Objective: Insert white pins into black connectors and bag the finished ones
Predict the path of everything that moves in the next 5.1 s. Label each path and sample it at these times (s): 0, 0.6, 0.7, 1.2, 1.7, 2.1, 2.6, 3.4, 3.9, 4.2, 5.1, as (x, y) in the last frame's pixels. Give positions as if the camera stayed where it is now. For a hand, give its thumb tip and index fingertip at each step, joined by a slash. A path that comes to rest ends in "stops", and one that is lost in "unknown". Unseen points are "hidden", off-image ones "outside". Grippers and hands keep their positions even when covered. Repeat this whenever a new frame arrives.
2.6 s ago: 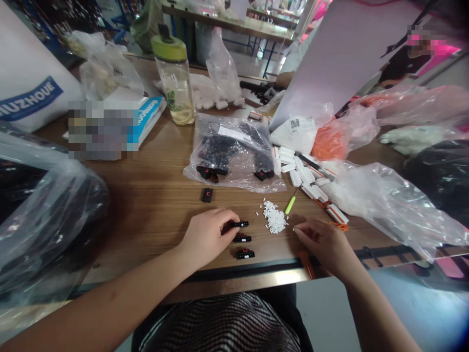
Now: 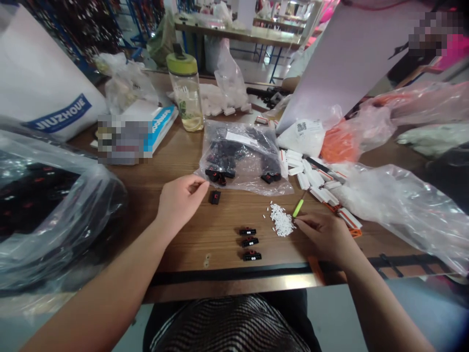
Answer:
black connector: (215, 197) (223, 205) (224, 206) (225, 207) (233, 215) (233, 216) (232, 215) (238, 214) (238, 215) (239, 216) (234, 216)
left hand: (208, 186)/(206, 188) (220, 207)/(222, 204) (221, 205)/(224, 204) (224, 211)/(229, 207) (235, 219)/(233, 216) stops
right hand: (297, 222)/(294, 222) (295, 221)/(295, 226) (296, 221)/(293, 224) (292, 220)/(296, 226) (243, 213)/(245, 218) (240, 213)/(241, 219) (249, 216)/(240, 217) (289, 207)/(290, 214) (289, 209)/(289, 214) (251, 212)/(251, 217) (243, 218)/(243, 225)

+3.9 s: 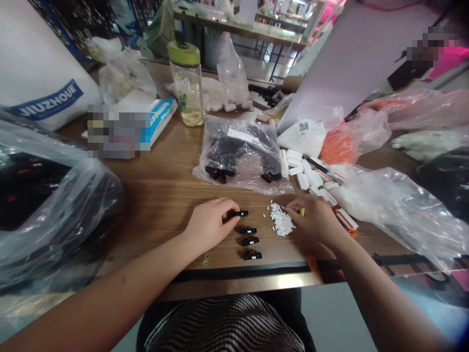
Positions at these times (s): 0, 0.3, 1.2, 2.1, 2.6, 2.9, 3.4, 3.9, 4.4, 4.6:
black connector: (270, 177) (270, 177) (270, 177) (266, 176) (241, 196) (239, 205) (231, 208) stops
left hand: (235, 216)/(235, 214) (235, 217)/(235, 215) (236, 217)/(237, 214) (245, 218)/(244, 215) (238, 208)/(239, 188) (237, 208)/(240, 201) (231, 209)/(234, 205) stops
right hand: (289, 208)/(289, 214) (252, 211)/(252, 216) (244, 217)/(244, 224) (266, 178)/(267, 174) (243, 194)/(243, 196) (247, 199)/(245, 201) (293, 215)/(292, 223) (292, 210)/(295, 221) (288, 210)/(293, 221) (274, 203)/(274, 209)

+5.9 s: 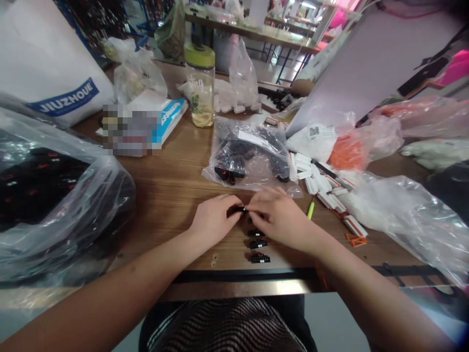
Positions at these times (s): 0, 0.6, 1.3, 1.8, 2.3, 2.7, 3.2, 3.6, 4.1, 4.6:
black connector: (237, 209) (240, 209) (240, 209) (236, 208) (236, 209) (237, 208) (240, 208) (244, 205) (256, 207) (256, 207)
left hand: (237, 211)/(239, 208) (238, 210)/(240, 208) (238, 211)/(240, 207) (237, 212)/(239, 208) (237, 212)/(239, 209) (238, 212)/(240, 208) (237, 212)/(240, 208) (236, 211)/(239, 202) (236, 208)/(241, 204) (230, 197)/(235, 183)
right hand: (254, 209)/(252, 215) (303, 218)/(306, 228) (298, 213)/(298, 219) (244, 206)/(244, 210) (245, 206)/(244, 210) (249, 209)/(246, 214) (253, 209)/(242, 208) (251, 204)/(247, 204) (251, 191)/(248, 193) (238, 178)/(236, 175)

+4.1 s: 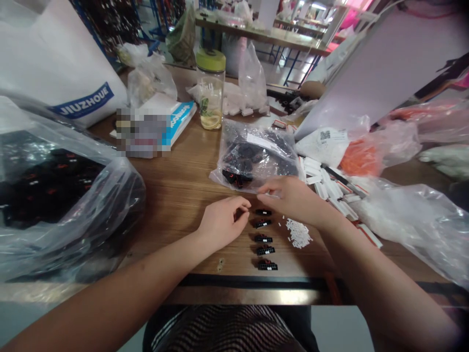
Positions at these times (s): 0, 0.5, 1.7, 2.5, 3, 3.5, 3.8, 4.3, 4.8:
black connector: (239, 181) (245, 182) (241, 225) (242, 225) (243, 225) (242, 225) (240, 227) stops
left hand: (243, 213)/(248, 208) (237, 201)/(243, 187) (242, 225)/(246, 223) (243, 228)/(247, 224) (243, 227)/(247, 224) (241, 228)/(243, 222) (240, 230)/(241, 227) (239, 232)/(242, 229) (239, 230)/(239, 226)
right hand: (259, 195)/(255, 198) (246, 182)/(244, 179) (309, 217)/(300, 218) (311, 214)/(311, 221) (311, 216)/(307, 216) (312, 218)/(308, 218) (310, 218)/(310, 220) (249, 225)/(249, 231) (248, 227)/(242, 228)

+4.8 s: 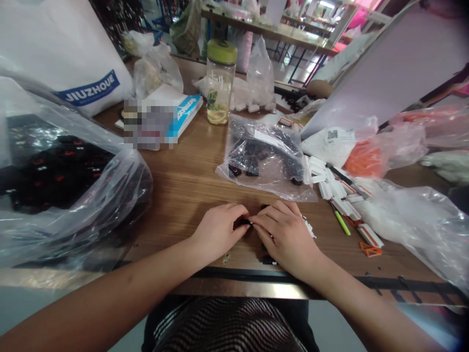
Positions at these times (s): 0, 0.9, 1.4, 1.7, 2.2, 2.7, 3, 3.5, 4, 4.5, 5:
black connector: (243, 222) (246, 222) (245, 223) (246, 224) (247, 225) (243, 226) (242, 227) (246, 231) stops
left hand: (244, 225)/(245, 221) (243, 224)/(245, 223) (243, 224)/(244, 223) (243, 224)/(244, 222) (243, 227)/(244, 224) (241, 229)/(241, 226) (240, 229)/(241, 227) (243, 233)/(243, 231) stops
right hand: (255, 222)/(248, 223) (295, 206)/(301, 219) (292, 207)/(293, 212) (283, 207)/(282, 211) (273, 211)/(267, 217) (258, 212)/(261, 218) (256, 210)/(261, 216) (312, 219)/(310, 223) (321, 213)/(314, 215) (319, 212)/(310, 210) (314, 211)/(312, 215)

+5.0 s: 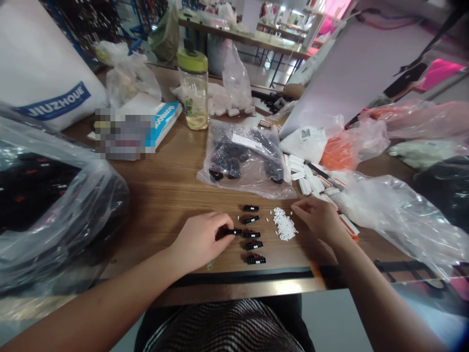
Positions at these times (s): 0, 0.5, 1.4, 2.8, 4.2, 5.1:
black connector: (231, 232) (224, 232) (225, 231) (227, 233) (232, 213) (232, 213)
black connector: (216, 175) (216, 175) (216, 175) (216, 175) (233, 173) (238, 174)
left hand: (227, 234)/(227, 232) (226, 235)/(227, 234) (226, 235)/(226, 232) (227, 236)/(227, 232) (233, 177)/(237, 177) (236, 177)/(238, 174)
right hand: (293, 207)/(293, 211) (234, 230)/(235, 235) (231, 230)/(237, 235) (236, 236)/(239, 241) (298, 198)/(293, 197) (295, 200)/(289, 198)

